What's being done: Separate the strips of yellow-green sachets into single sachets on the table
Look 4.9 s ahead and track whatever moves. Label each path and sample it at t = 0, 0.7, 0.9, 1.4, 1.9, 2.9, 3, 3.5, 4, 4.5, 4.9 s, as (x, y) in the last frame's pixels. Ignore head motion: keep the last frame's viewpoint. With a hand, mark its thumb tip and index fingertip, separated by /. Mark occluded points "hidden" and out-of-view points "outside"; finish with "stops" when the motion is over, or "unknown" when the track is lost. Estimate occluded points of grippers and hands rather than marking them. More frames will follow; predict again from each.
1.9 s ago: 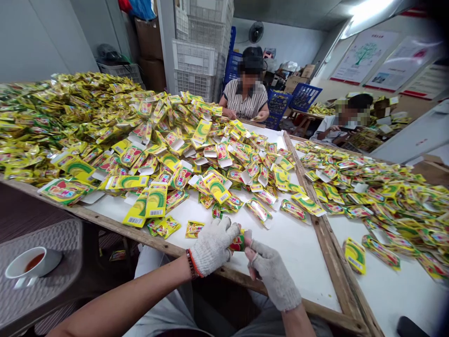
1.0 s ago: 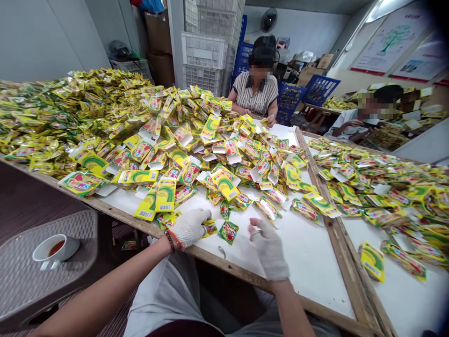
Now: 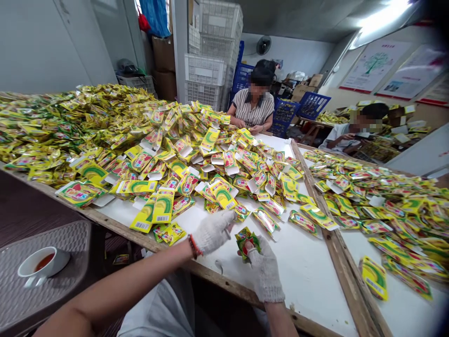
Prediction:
bunch of yellow-green sachets: (247, 243) (249, 246) (250, 244) (246, 257) (243, 255) hidden hidden hidden hidden hidden hidden
yellow-green sachet carton: (223, 194) (229, 228) (225, 243) (230, 257) (234, 255) (348, 235) (411, 241) (396, 250) stops
bunch of yellow-green sachets: hidden hidden hidden hidden hidden (222, 221) (222, 221) (226, 221) (233, 230) (240, 240) (249, 239)
yellow-green sachet carton: hidden hidden (212, 197) (212, 197) (212, 197) (212, 197) (212, 197) (212, 197) (212, 197) (212, 197) (219, 213)
left hand: (235, 223)/(236, 224) (234, 245)/(230, 208) (226, 253)/(230, 231) (226, 260)/(236, 245) (229, 259)/(237, 239) (220, 218)/(221, 217) (215, 212)/(219, 211) (214, 215)/(213, 213) (222, 221)/(222, 219) (234, 234)/(233, 234) (216, 213)/(214, 206)
right hand: (246, 238)/(246, 236) (246, 239)/(243, 237) (250, 240)/(248, 237) (243, 250)/(240, 253) (241, 251)/(240, 252) (336, 247)/(323, 240) (347, 246)/(335, 234) (235, 222)/(231, 218) (246, 229)/(243, 238) (240, 236)/(238, 234) (250, 234)/(250, 234)

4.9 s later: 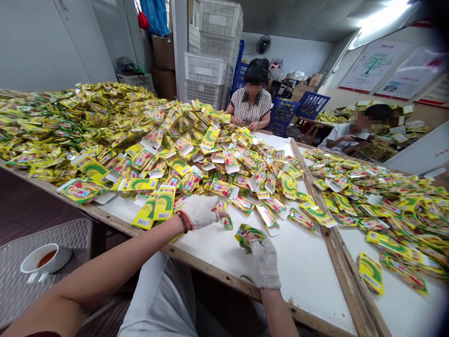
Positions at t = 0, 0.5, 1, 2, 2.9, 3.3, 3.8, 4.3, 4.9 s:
bunch of yellow-green sachets: (249, 236) (262, 235) (254, 243) hidden hidden hidden hidden hidden hidden
yellow-green sachet carton: (220, 210) (230, 241) (231, 238) (238, 242) hidden hidden hidden hidden hidden
bunch of yellow-green sachets: hidden (236, 223) (236, 223) (236, 223) (236, 223) (236, 223) (232, 239) (279, 257) (298, 251)
yellow-green sachet carton: (266, 216) (266, 216) (266, 216) (266, 216) (266, 216) (266, 216) (266, 216) (273, 218) (273, 232)
left hand: (217, 210)/(214, 204) (222, 244)/(233, 224) (224, 248)/(227, 229) (228, 253)/(236, 234) (210, 228)/(212, 224) (186, 227)/(190, 228) (230, 230)/(225, 236) (266, 230)/(270, 229) (261, 233)/(270, 223)
right hand: (250, 231)/(250, 231) (263, 231)/(263, 231) (255, 239)/(255, 242) (246, 252)/(242, 250) unknown

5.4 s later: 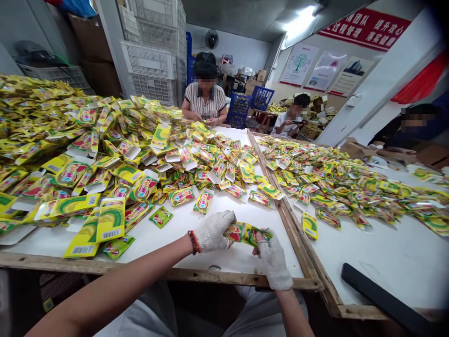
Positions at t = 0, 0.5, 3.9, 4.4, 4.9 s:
bunch of yellow-green sachets: (258, 237) (242, 240) hidden hidden hidden
yellow-green sachet carton: (237, 231) (229, 241) hidden hidden hidden
left hand: (231, 241)/(235, 224) (224, 250)/(229, 232) (206, 220)/(205, 207) (188, 210)/(184, 198) (158, 183)/(156, 179)
right hand: (258, 232)/(257, 235) (243, 239)/(240, 234) (227, 201)/(224, 199) unknown

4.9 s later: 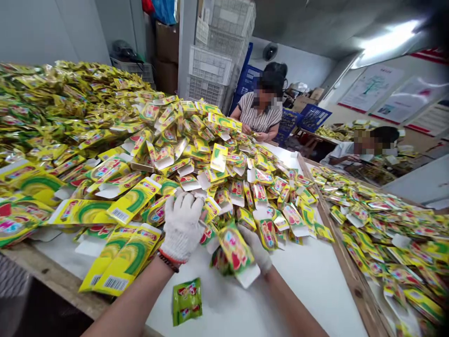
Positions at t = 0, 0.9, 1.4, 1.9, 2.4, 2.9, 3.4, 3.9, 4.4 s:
yellow-green sachet carton: (237, 253) outside outside (191, 264) (191, 264) (191, 264) (202, 260) hidden hidden
bunch of yellow-green sachets: hidden (254, 315) (255, 309) (302, 309) (282, 317) outside outside outside outside
yellow-green sachet carton: hidden (229, 286) (229, 286) (229, 286) (229, 286) (229, 286) (229, 286) (236, 301) (241, 316)
left hand: (206, 212)/(204, 203) (224, 229)/(222, 216) outside/(224, 323) (248, 304)/(256, 294) (271, 322)/(263, 312) outside (208, 281)/(214, 248) unknown
right hand: (235, 234)/(231, 225) (277, 288)/(270, 270) (254, 320)/(261, 319) (312, 311)/(304, 298) (299, 324)/(293, 313) outside/(267, 314) outside/(261, 327) outside outside

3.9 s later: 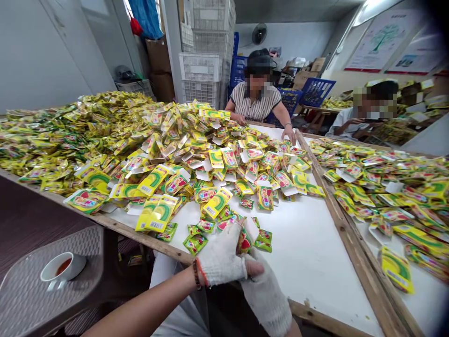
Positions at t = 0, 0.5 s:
yellow-green sachet carton: (235, 236) (242, 247)
right hand: (241, 266)/(235, 253) (277, 246)/(272, 243)

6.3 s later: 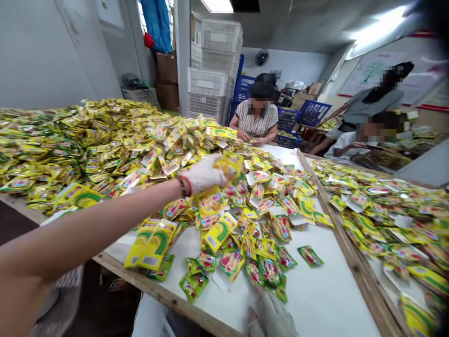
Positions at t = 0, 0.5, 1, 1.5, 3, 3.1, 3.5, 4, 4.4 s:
bunch of yellow-green sachets: hidden (280, 327) (280, 327) (278, 326) (299, 320) (314, 323) (314, 322) (315, 319) (299, 310)
left hand: (236, 192)/(237, 168) (273, 264)/(269, 229) (232, 261)/(232, 244) (243, 293)/(243, 287) unknown
right hand: (256, 307)/(254, 286) (298, 300)/(301, 277) (285, 285)/(278, 252) (279, 324)/(277, 311) (278, 314)/(271, 290) (288, 321)/(273, 293) unknown

